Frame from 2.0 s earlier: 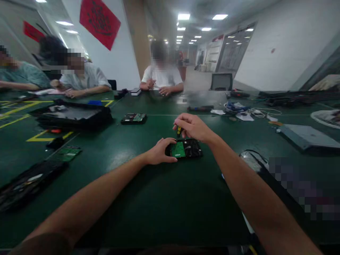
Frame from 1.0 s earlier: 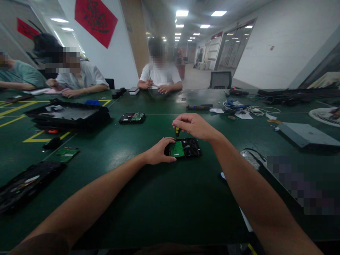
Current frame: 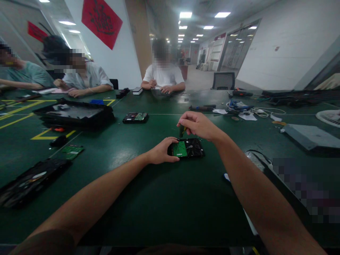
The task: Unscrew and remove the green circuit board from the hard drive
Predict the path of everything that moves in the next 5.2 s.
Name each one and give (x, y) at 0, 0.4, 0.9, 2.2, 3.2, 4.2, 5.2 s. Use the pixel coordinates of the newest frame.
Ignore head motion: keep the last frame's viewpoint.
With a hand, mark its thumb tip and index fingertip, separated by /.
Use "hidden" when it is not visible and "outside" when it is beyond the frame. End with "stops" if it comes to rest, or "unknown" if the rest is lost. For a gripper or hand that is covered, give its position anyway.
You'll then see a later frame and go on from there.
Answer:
yellow and black screwdriver: (182, 130) (181, 129) (181, 128) (180, 128) (180, 124) (180, 122) (182, 121)
right hand: (179, 121)/(180, 125) (178, 120)/(179, 125) (179, 119)/(178, 124) (177, 120)/(182, 120) (180, 120)/(180, 116) stops

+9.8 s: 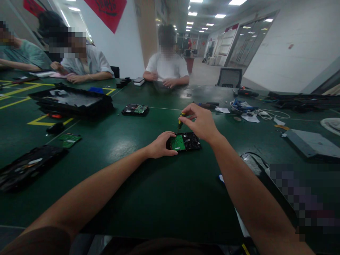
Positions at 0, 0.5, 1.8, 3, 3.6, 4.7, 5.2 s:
yellow and black screwdriver: (181, 121) (182, 120) (181, 121) (181, 120) (181, 119) (231, 111) (264, 137)
left hand: (177, 153)/(177, 136) (177, 154)/(178, 136) (177, 154)/(178, 136) (177, 153)/(178, 136) (177, 153)/(178, 136) (176, 153)/(176, 135) (174, 154)/(170, 133)
right hand: (181, 118)/(183, 114) (182, 117)/(183, 115) (180, 117)/(182, 114) (180, 117)/(183, 113) (177, 121)/(179, 114) (221, 113)/(220, 113) unknown

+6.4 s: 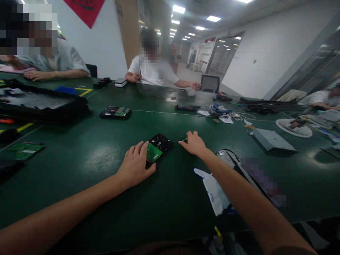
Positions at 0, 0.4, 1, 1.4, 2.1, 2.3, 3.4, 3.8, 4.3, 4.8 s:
black hard drive with green circuit board: (157, 147) (158, 146) (158, 141) (162, 142) stops
yellow and black screwdriver: (186, 140) (188, 132) (190, 135) (189, 135) (185, 130) (176, 130) (172, 133) (170, 135) (162, 142) (163, 142)
left hand: (155, 161)/(149, 141) (155, 159)/(149, 140) (158, 155)/(151, 136) (161, 157)/(155, 137) (161, 157)/(160, 137) stops
right hand: (179, 141)/(187, 135) (181, 132)/(186, 135) (184, 138)/(186, 139) (185, 138)/(185, 139) (181, 132)/(181, 133) (173, 133)/(173, 135) (170, 137)/(170, 137) (167, 139)/(167, 139) (158, 147)/(159, 148) (160, 146)/(161, 146)

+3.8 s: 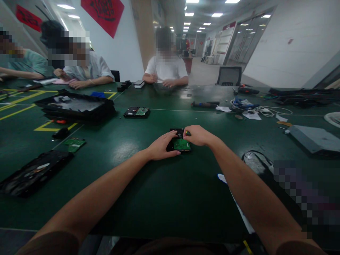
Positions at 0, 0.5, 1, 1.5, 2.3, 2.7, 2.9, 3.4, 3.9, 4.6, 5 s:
yellow and black screwdriver: (188, 133) (181, 140) (182, 140) (193, 139) (193, 132) (199, 119) (200, 116) (189, 122) stops
right hand: (185, 137)/(185, 137) (177, 145)/(178, 146) (179, 144)/(179, 145) (190, 149)/(192, 145) (192, 137)/(191, 135) (194, 121)/(193, 116) (193, 117)/(194, 114) (184, 122)/(185, 120) (183, 123)/(184, 121) (182, 124)/(183, 122) (181, 125)/(183, 123)

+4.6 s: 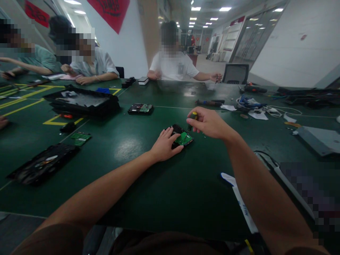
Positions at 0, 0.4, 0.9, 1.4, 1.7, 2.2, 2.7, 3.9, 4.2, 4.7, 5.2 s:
yellow and black screwdriver: (192, 120) (191, 121) (191, 122) (190, 122) (190, 122) (190, 122) (189, 122) (185, 127) stops

